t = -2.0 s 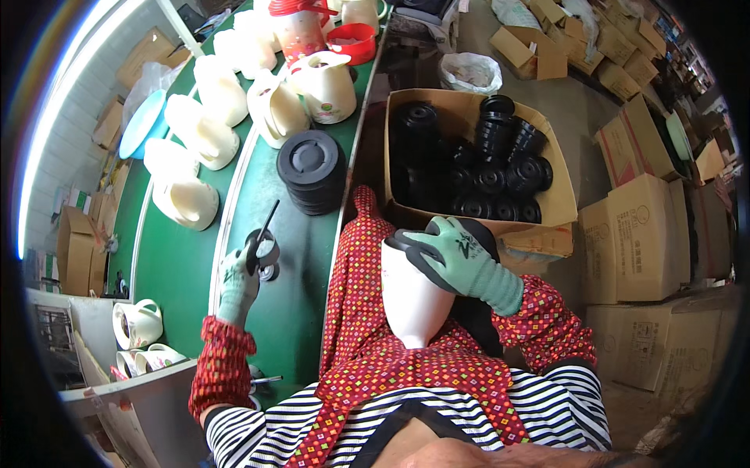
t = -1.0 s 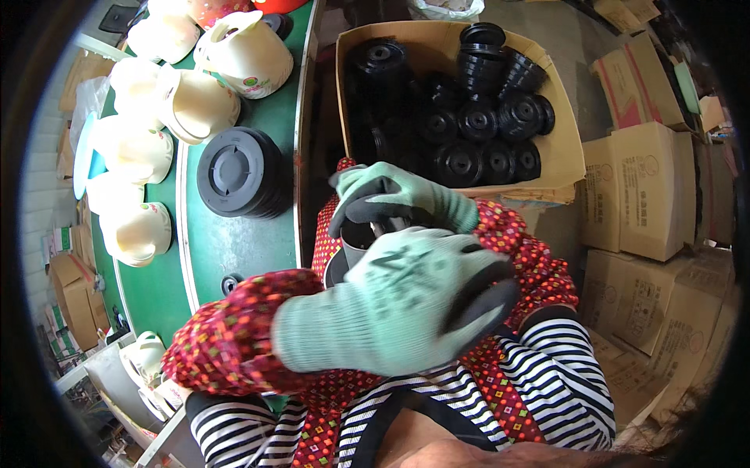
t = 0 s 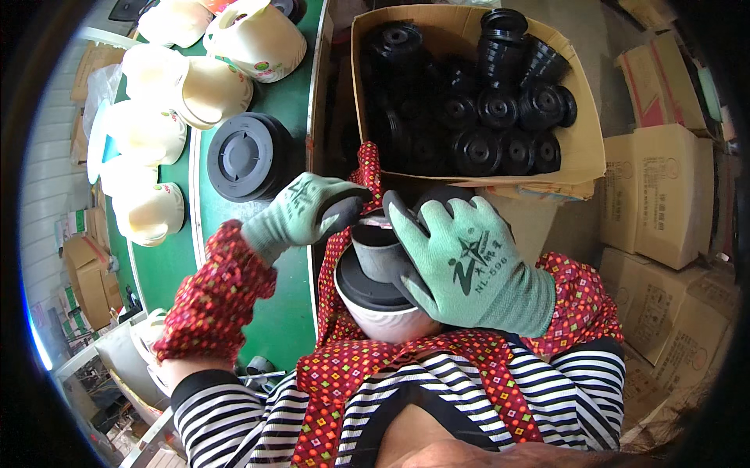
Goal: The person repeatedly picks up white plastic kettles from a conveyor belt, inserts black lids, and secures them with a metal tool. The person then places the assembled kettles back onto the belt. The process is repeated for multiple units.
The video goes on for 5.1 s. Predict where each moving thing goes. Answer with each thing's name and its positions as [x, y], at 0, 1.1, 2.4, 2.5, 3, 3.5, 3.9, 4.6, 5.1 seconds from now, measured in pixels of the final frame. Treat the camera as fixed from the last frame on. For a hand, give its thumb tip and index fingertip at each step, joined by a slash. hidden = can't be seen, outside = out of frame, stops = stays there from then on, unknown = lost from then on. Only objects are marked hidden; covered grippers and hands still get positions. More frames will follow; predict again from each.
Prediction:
white plastic kettle: [387, 307] [316, 272] [135, 227] stops
white plastic kettle: [149, 333] [149, 333] [151, 336] [151, 326] [175, 315] [292, 322] [287, 308] [257, 322] [311, 313]
metal socket tool with rod handle: [379, 246] [263, 272] stops
round black lid: [241, 156] [241, 156] [241, 156] [241, 156] [241, 156] [241, 156] [241, 156] [267, 297] [401, 260]
left hand: [351, 216]/[367, 191] [313, 378]/[272, 327] [157, 324]/[151, 334] [158, 313]/[151, 325] [218, 336]/[201, 338] [269, 311]/[276, 278] [268, 292]/[276, 269] [268, 296]/[276, 279] [261, 303]/[242, 292]
right hand: [405, 269]/[399, 205] [345, 199]/[324, 212] [303, 262]/[301, 259] [299, 264]/[296, 261] [191, 289]/[219, 234] [320, 339]/[293, 281] [245, 230]/[232, 176] [287, 336]/[241, 246] [370, 236]/[342, 211]

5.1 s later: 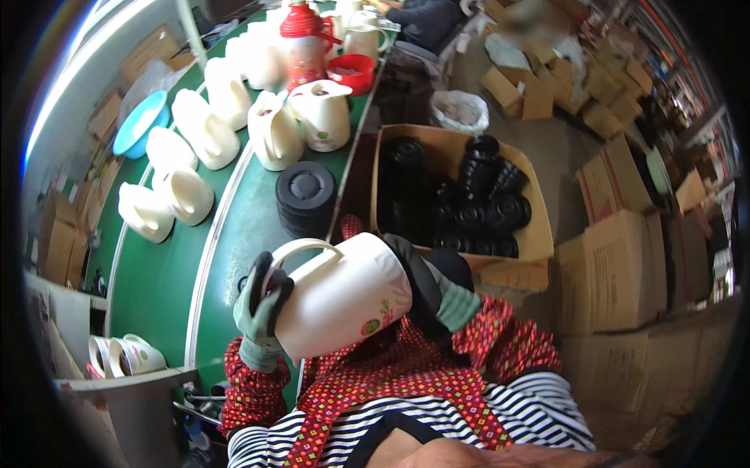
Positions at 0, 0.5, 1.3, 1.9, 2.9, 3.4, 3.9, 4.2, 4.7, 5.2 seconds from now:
white plastic kettle: [340, 295] [345, 305] [326, 314] [351, 302] [359, 314] [396, 289] [400, 322] [399, 294] [408, 292] [429, 306]
metal socket tool with rod handle: [272, 289] [272, 289] [272, 289] [272, 289] [272, 289] [272, 289] [273, 288] [317, 255] [403, 240] hidden
round black lid: [407, 276] [417, 289] [391, 296] [409, 288] [451, 269] [469, 259] [397, 277] [394, 268] [408, 275] [430, 280]
left hand: [289, 288]/[278, 271] [295, 293]/[287, 272] [319, 290]/[331, 284] [317, 288]/[316, 255] [346, 353]/[356, 322] [369, 353]/[347, 307] [269, 316]/[263, 291] [292, 286]/[291, 263] [389, 238]/[403, 199] [435, 255]/[438, 214]
right hand: [391, 251]/[370, 237] [411, 261]/[372, 248] [393, 347]/[371, 270] [398, 286]/[384, 258] [385, 349]/[366, 322] [441, 272]/[442, 254] [383, 290]/[395, 278] [411, 276]/[394, 264] [394, 231]/[387, 226] [400, 245]/[392, 239]

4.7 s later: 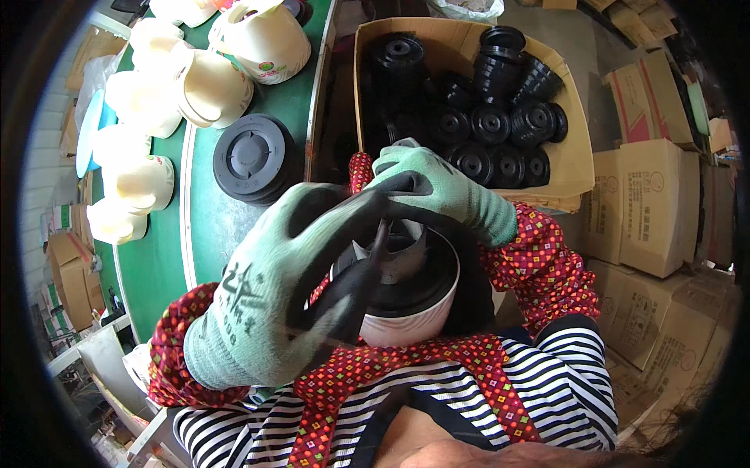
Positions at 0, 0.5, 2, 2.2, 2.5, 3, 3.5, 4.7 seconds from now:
white plastic kettle: [404, 314] [437, 315] [383, 314] [367, 274] [231, 297] [144, 235] [146, 227] [146, 227]
white plastic kettle: [165, 365] [165, 365] [165, 365] [165, 365] [165, 365] [165, 365] [156, 363] [295, 286]
metal socket tool with rod handle: [389, 246] hidden [272, 271] [260, 284] stops
round black lid: [404, 278] [438, 269] [387, 257] hidden hidden hidden hidden hidden
left hand: [353, 289]/[373, 199] [437, 296]/[442, 215] [273, 288]/[266, 293] [284, 310]/[247, 284] [245, 357]/[237, 333] [153, 247]/[155, 244] [163, 334]/[150, 362] [228, 331]/[193, 314]
right hand: [377, 215]/[370, 198] [392, 224]/[382, 208] [402, 292]/[413, 249] [429, 209]/[411, 204] [303, 230]/[284, 244] [316, 251]/[308, 250] [315, 256]/[306, 258] [358, 272]/[343, 221]

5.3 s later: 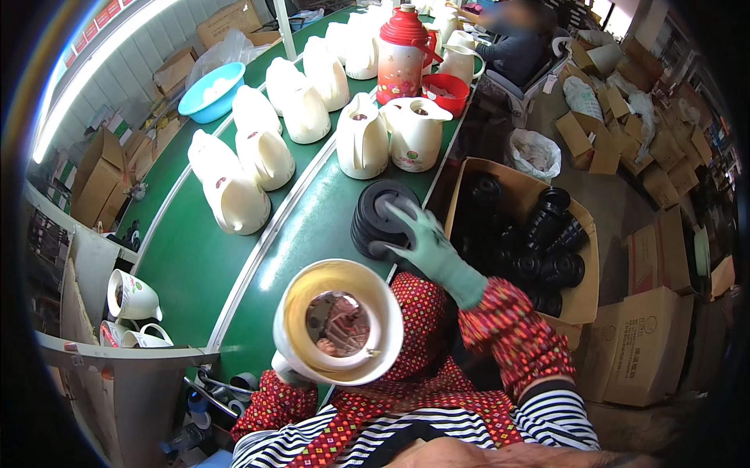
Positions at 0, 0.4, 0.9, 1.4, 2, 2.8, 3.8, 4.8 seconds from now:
white plastic kettle: [337, 323] [320, 317] [380, 327] [417, 336] [431, 343] [419, 334] [424, 332] [443, 339]
round black lid: [390, 206] [383, 203] [444, 318] [481, 322] [490, 338] [491, 337] [482, 344] hidden
left hand: [310, 317]/[328, 291] [306, 327]/[305, 299] [362, 317]/[364, 291] [375, 317]/[353, 271] [398, 331]/[380, 272] [367, 308]/[372, 285] [400, 321]/[395, 289] [424, 379]/[446, 342]
right hand: [376, 250]/[381, 205] [370, 224]/[380, 181] [435, 349]/[444, 277] [488, 300]/[452, 287] [506, 330]/[485, 285] [485, 328]/[473, 284] [466, 323]/[457, 299] [457, 377]/[451, 343]

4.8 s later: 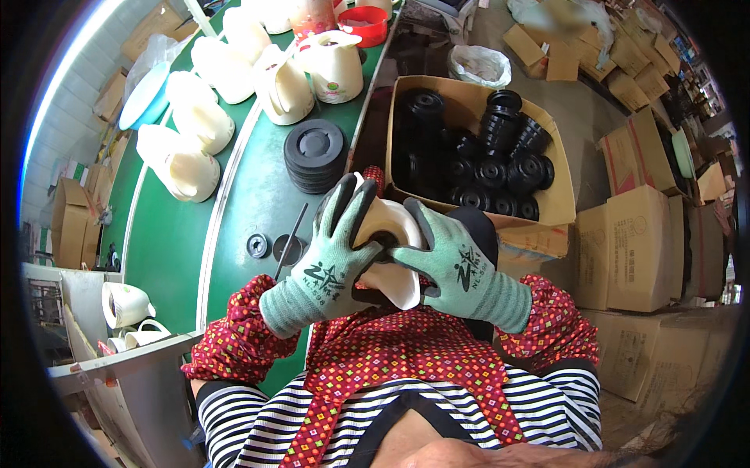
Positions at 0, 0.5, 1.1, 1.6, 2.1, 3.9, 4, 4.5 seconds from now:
white plastic kettle: [384, 246] [372, 233] [416, 278] [410, 265] [414, 279] [412, 259] [413, 257] [325, 244]
metal socket tool with rod handle: [288, 247] [288, 247] [289, 248] [345, 188] [430, 188] [286, 249] [283, 253] [265, 265]
left hand: [376, 294]/[385, 248] [371, 270]/[350, 234] [289, 282]/[268, 244] [319, 223]/[322, 197] [420, 172]/[429, 144] [280, 252]/[274, 253] [277, 259]/[270, 262] [300, 319]/[284, 276]
right hand: [415, 288]/[393, 249] [438, 253]/[445, 211] [416, 236]/[426, 226] [429, 228]/[415, 189] [422, 181]/[418, 183] [425, 245]/[433, 210] [423, 242]/[432, 211] [367, 186]/[340, 200]

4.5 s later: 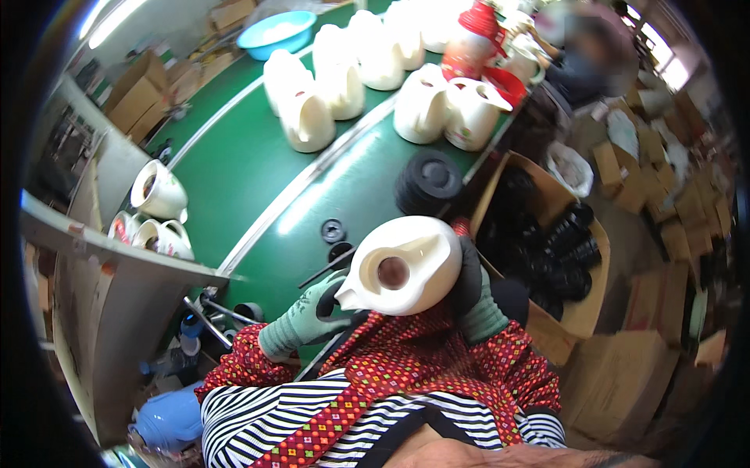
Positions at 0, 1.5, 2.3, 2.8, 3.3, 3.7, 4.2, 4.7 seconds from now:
white plastic kettle: [402, 266] [249, 115] stops
white plastic kettle: [158, 192] [186, 184] [438, 273] [414, 273] [365, 259] [391, 261] [454, 287] [467, 295]
round black lid: [435, 174] [435, 174] [435, 174] [435, 174] [430, 176] [454, 240] [504, 292] [510, 299]
left hand: [359, 322]/[362, 277] [192, 178]/[175, 179] [387, 305]/[415, 267] [387, 278]/[399, 252] [342, 249]/[354, 234] [384, 255]/[394, 235] [404, 251]/[408, 229] [425, 263]/[434, 234]
right hand: [467, 237]/[437, 236] [397, 269]/[392, 261] [455, 261]/[445, 249] [458, 252]/[439, 242] [411, 189]/[428, 153] [447, 274]/[468, 206] [510, 287]/[505, 252] [499, 294]/[504, 252]

